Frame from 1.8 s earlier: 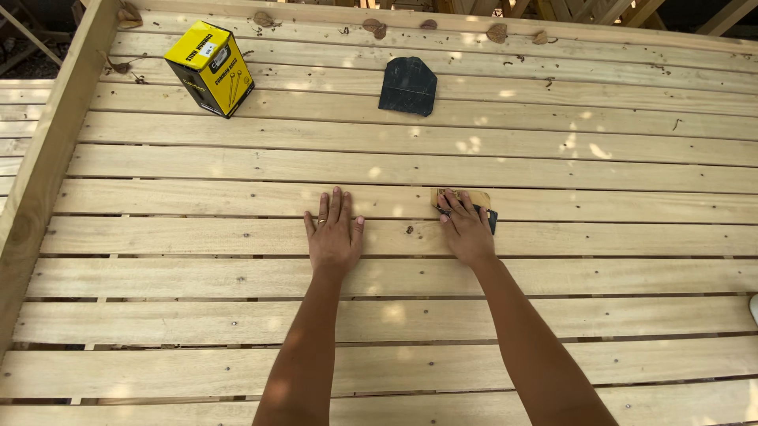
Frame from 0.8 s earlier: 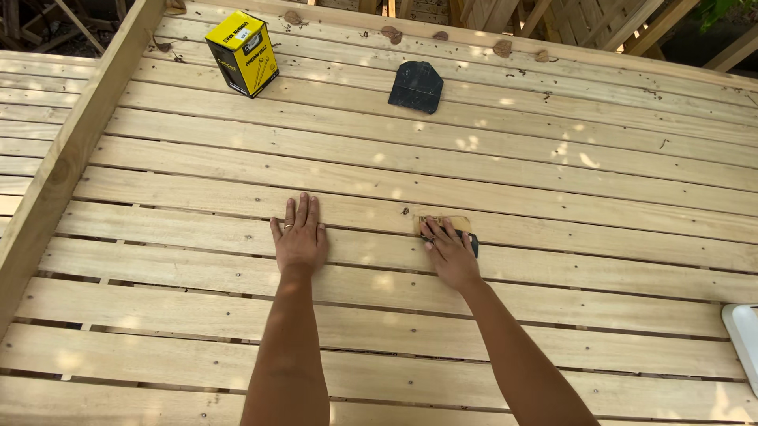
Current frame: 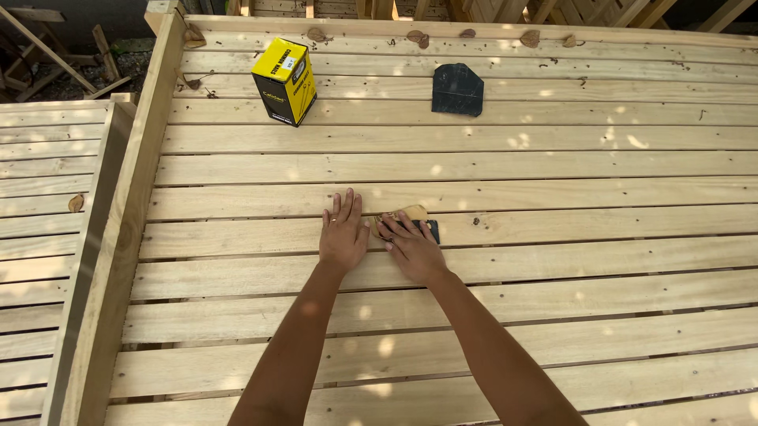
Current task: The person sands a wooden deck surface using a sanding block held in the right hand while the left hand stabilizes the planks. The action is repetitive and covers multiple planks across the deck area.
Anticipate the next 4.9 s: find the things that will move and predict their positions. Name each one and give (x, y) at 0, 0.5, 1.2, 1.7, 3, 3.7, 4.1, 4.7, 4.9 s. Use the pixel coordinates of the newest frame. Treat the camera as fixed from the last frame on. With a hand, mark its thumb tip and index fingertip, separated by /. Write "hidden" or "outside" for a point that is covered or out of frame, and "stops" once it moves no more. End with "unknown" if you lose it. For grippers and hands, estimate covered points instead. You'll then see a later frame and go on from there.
folded tan and black sandpaper: (405, 226) (451, 193) (462, 182) (487, 232) (487, 287) (587, 303) (519, 307) (573, 311) (674, 304)
left hand: (369, 219)/(360, 190) (395, 196)/(402, 169) (371, 185)/(354, 156) (384, 251)/(368, 223) (458, 255)/(444, 230) (502, 296)/(498, 264) (504, 296)/(497, 263) (549, 291)/(540, 259) (543, 295)/(536, 264)
right hand: (388, 244)/(380, 226) (425, 202)/(423, 185) (432, 190)/(435, 169) (463, 232)/(464, 212) (464, 308)/(456, 277) (564, 313)/(560, 286) (495, 331)/(489, 302) (542, 328)/(538, 299) (639, 291)/(645, 268)

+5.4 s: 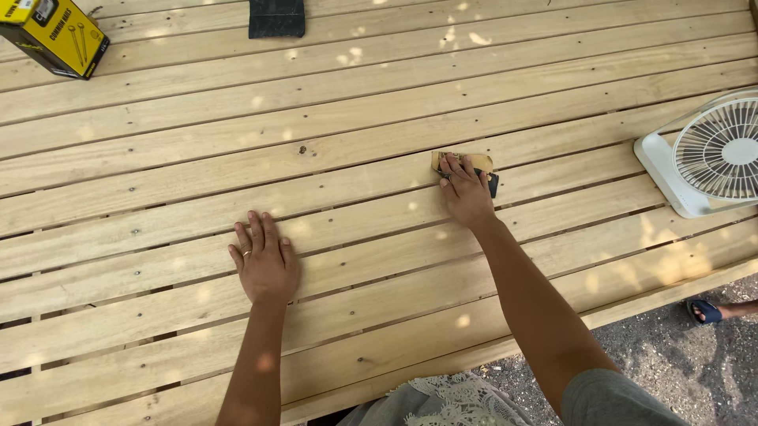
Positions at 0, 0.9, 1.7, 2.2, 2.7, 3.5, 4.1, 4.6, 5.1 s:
folded tan and black sandpaper: (465, 172) (343, 215) (307, 214) (307, 210) (330, 206) (362, 200) (295, 204) (329, 190) (419, 212)
left hand: (285, 233)/(263, 208) (290, 223)/(273, 198) (243, 242)/(222, 218) stops
right hand: (441, 178)/(440, 156) (325, 245)/(312, 216) (288, 243)/(273, 218) (289, 237)/(274, 211) (313, 230)/(298, 204) (338, 218)/(329, 192) (274, 232)/(263, 206) (309, 214)/(299, 191) (399, 233)/(388, 210)

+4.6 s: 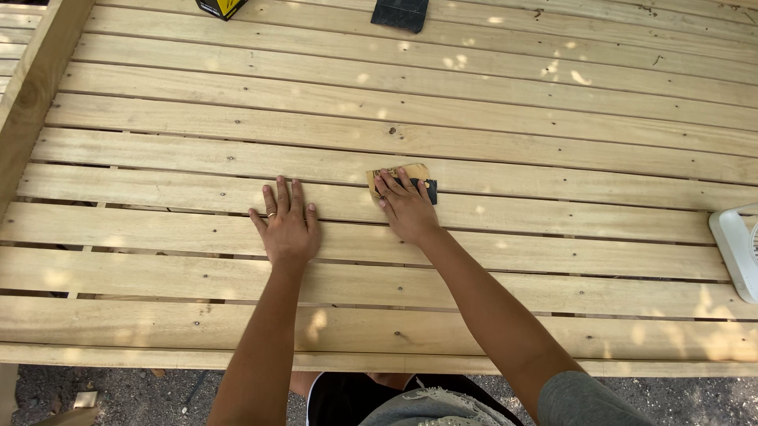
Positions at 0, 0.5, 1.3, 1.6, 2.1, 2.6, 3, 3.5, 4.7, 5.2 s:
folded tan and black sandpaper: (402, 185) (480, 229) (380, 220) (498, 205) (540, 204) (495, 192) (390, 225) (385, 215) (397, 226) (426, 247)
left hand: (311, 203)/(293, 178) (315, 206)/(294, 180) (340, 216)/(325, 185) (349, 219)/(335, 189) (345, 218)/(334, 189) (341, 222)/(331, 192) (328, 216)/(311, 189) (331, 223)/(316, 192) (335, 208)/(321, 184) (321, 220)/(311, 192)
right hand: (378, 201)/(373, 177) (456, 244)/(450, 219) (356, 246)/(345, 221) (462, 200)/(467, 175) (509, 193)/(514, 175) (471, 197)/(472, 173) (373, 253)/(359, 227) (367, 239)/(356, 214) (379, 250)/(367, 225) (412, 275)/(398, 248)

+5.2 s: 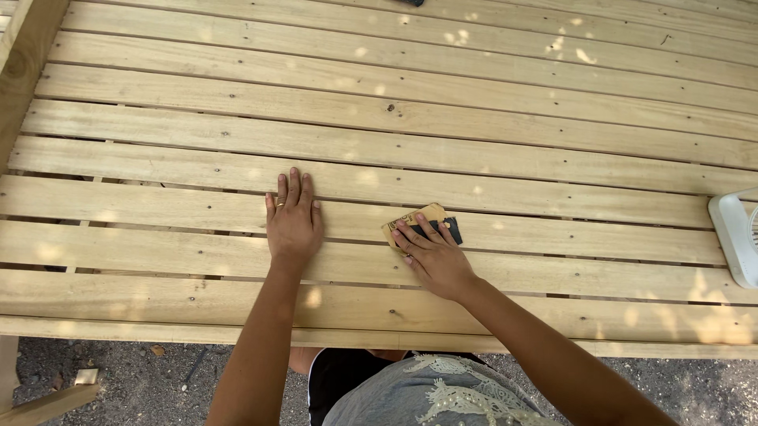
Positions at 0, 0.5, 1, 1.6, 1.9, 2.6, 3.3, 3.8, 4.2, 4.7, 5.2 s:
folded tan and black sandpaper: (422, 230) (407, 230) (392, 231) (366, 213) (360, 209) (379, 216) (325, 181) (328, 194) (218, 165) (370, 198) (261, 173)
left hand: (315, 201)/(305, 172) (280, 202)/(264, 177) (280, 199)/(266, 175) (289, 202)/(265, 177) (289, 199)/(266, 173) (286, 199)/(268, 172) (285, 202)/(270, 174) (279, 207)/(266, 182) (204, 206)/(199, 179) (221, 185)/(207, 156) (215, 191)/(207, 160)
right hand: (406, 257)/(393, 230) (395, 263)/(379, 238) (378, 264)/(362, 238) (349, 241)/(337, 215) (342, 239)/(330, 211) (363, 242)/(351, 216) (309, 208)/(300, 182) (312, 224)/(301, 197) (192, 200)/(187, 169) (343, 218)/(343, 190) (235, 199)/(232, 172)

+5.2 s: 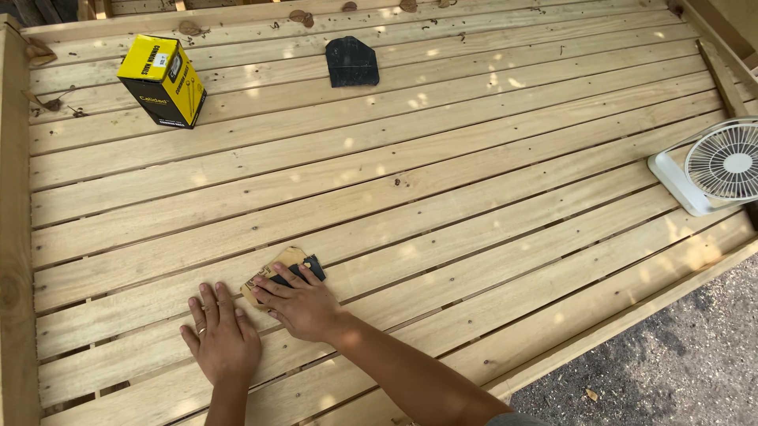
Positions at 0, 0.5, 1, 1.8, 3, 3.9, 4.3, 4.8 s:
folded tan and black sandpaper: (283, 276) (390, 253) (368, 257) (326, 272) (422, 234) (226, 305) (230, 330) (236, 327)
left hand: (239, 311)/(218, 284) (247, 304)/(223, 279) (252, 299)/(227, 276) (284, 273)/(269, 247) (287, 277)/(273, 247) (149, 272)/(122, 250) (156, 307)/(127, 286) (171, 346)/(140, 326)
right hand: (270, 313)/(254, 287) (367, 269)/(367, 241) (351, 276)/(343, 251) (309, 311)/(296, 283) (398, 247)/(400, 224) (234, 339)/(210, 323) (241, 366)/(215, 352) (235, 366)/(208, 346)

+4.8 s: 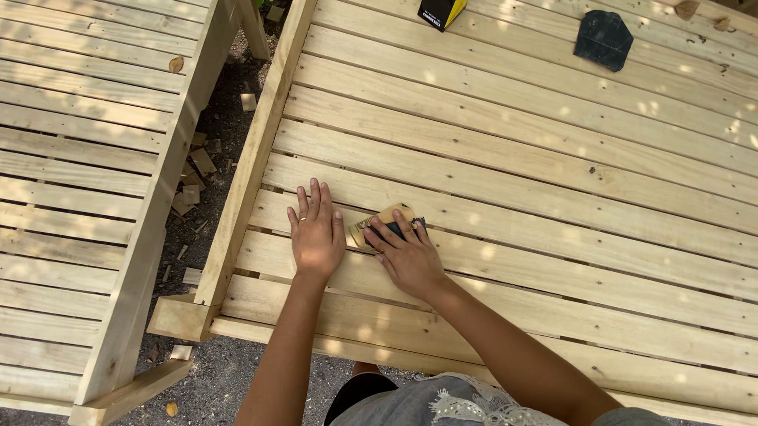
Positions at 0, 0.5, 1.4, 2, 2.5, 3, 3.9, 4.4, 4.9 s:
folded tan and black sandpaper: (388, 228) (426, 217) (420, 208) (402, 187) (361, 198) (326, 202) (417, 219) (384, 201) (309, 184)
left hand: (337, 213)/(322, 185) (370, 207)/(358, 182) (394, 206)/(366, 168) (392, 196)/(387, 191) (347, 216)/(356, 197) (332, 220)/(346, 195) (423, 236)/(441, 214) (388, 222)/(405, 194) (324, 209)/(328, 169)
right hand: (374, 258)/(361, 230) (403, 234)/(404, 204) (432, 189)/(416, 196) (424, 190)/(425, 170) (439, 207)/(447, 185) (433, 217)/(442, 195) (454, 214)/(461, 187) (449, 211)/(455, 185) (447, 211)/(453, 185)

